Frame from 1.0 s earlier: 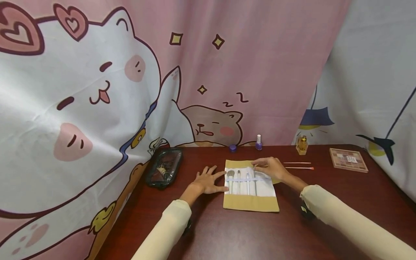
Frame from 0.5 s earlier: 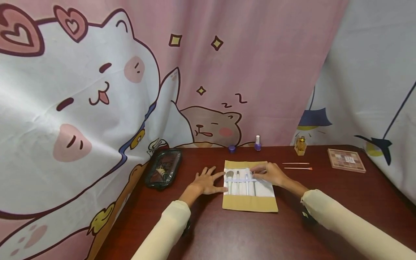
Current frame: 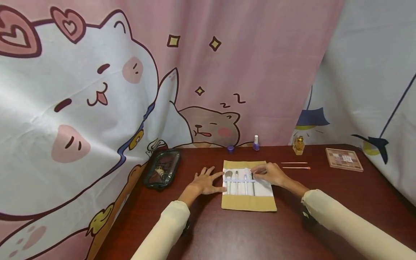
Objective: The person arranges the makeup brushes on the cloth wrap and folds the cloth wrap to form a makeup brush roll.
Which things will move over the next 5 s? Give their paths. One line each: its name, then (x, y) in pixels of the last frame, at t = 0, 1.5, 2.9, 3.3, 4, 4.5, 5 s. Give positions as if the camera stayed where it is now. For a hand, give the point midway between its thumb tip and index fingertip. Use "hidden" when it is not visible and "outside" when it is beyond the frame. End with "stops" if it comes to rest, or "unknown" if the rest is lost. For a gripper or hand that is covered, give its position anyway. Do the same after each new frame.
pink makeup brush with orange bristles: (297, 168) (297, 168) (298, 168) (296, 169) (287, 167) (274, 165) (266, 165)
right hand: (258, 174) (305, 162) (314, 170) (312, 167) (293, 154) (277, 153) (270, 153)

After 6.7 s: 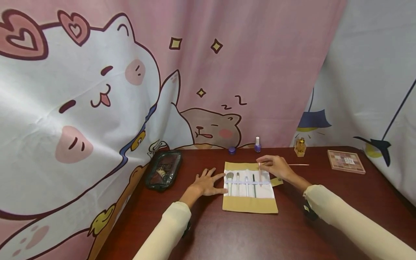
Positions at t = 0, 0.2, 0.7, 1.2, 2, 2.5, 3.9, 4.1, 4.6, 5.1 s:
pink makeup brush with orange bristles: (260, 176) (260, 180) (262, 186) stops
right hand: (263, 165) (262, 170) (264, 176) (266, 179) (271, 175) (284, 168) (309, 165) stops

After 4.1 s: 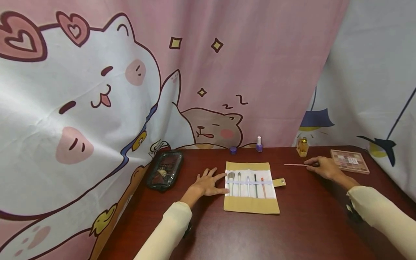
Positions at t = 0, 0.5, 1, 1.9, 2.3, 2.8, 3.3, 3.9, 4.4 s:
slim pink makeup brush: (297, 165) (297, 168) (296, 168) (291, 167) (279, 167) (270, 168) (267, 172) (268, 183) (269, 188)
right hand: (311, 166) (312, 168) (311, 166) (296, 153) (283, 155) (274, 156) (271, 161) (271, 172) (272, 178)

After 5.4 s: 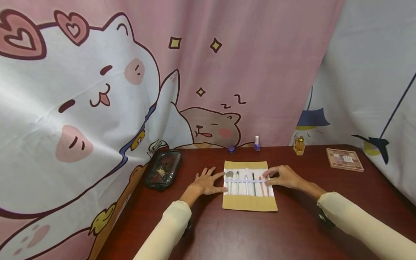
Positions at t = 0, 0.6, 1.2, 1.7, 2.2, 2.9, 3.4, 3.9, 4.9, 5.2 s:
yellow cloth brush wrap with white lining: (249, 186) (250, 186) (248, 184) (251, 187) (254, 189) stops
pink makeup brush with orange bristles: (261, 186) (262, 185) (262, 181) (259, 175) (254, 175) (256, 177) (257, 180) (258, 183) hidden hidden
slim pink makeup brush: (267, 187) (268, 186) (268, 180) (262, 172) (254, 172) (255, 173) (258, 178) (257, 178) hidden hidden
left hand: (231, 181) (231, 181) (232, 183) (233, 197) (242, 212) (236, 198) (237, 184) (240, 190) (240, 183) (240, 180)
right hand: (269, 181) (271, 177) (264, 208) (279, 198) (281, 191) (282, 198) (282, 184) (280, 187) (274, 184) (272, 180)

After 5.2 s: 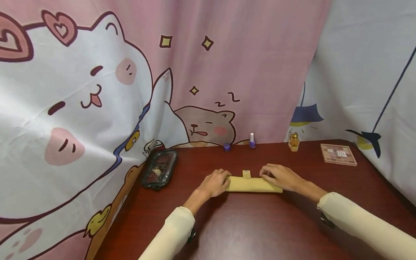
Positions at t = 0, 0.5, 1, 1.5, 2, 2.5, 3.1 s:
left hand: (235, 178) (240, 174) (249, 172) (251, 173) (251, 178) (252, 179) (249, 179)
right hand: (266, 177) (255, 181) (253, 182) (253, 181) (255, 181) stops

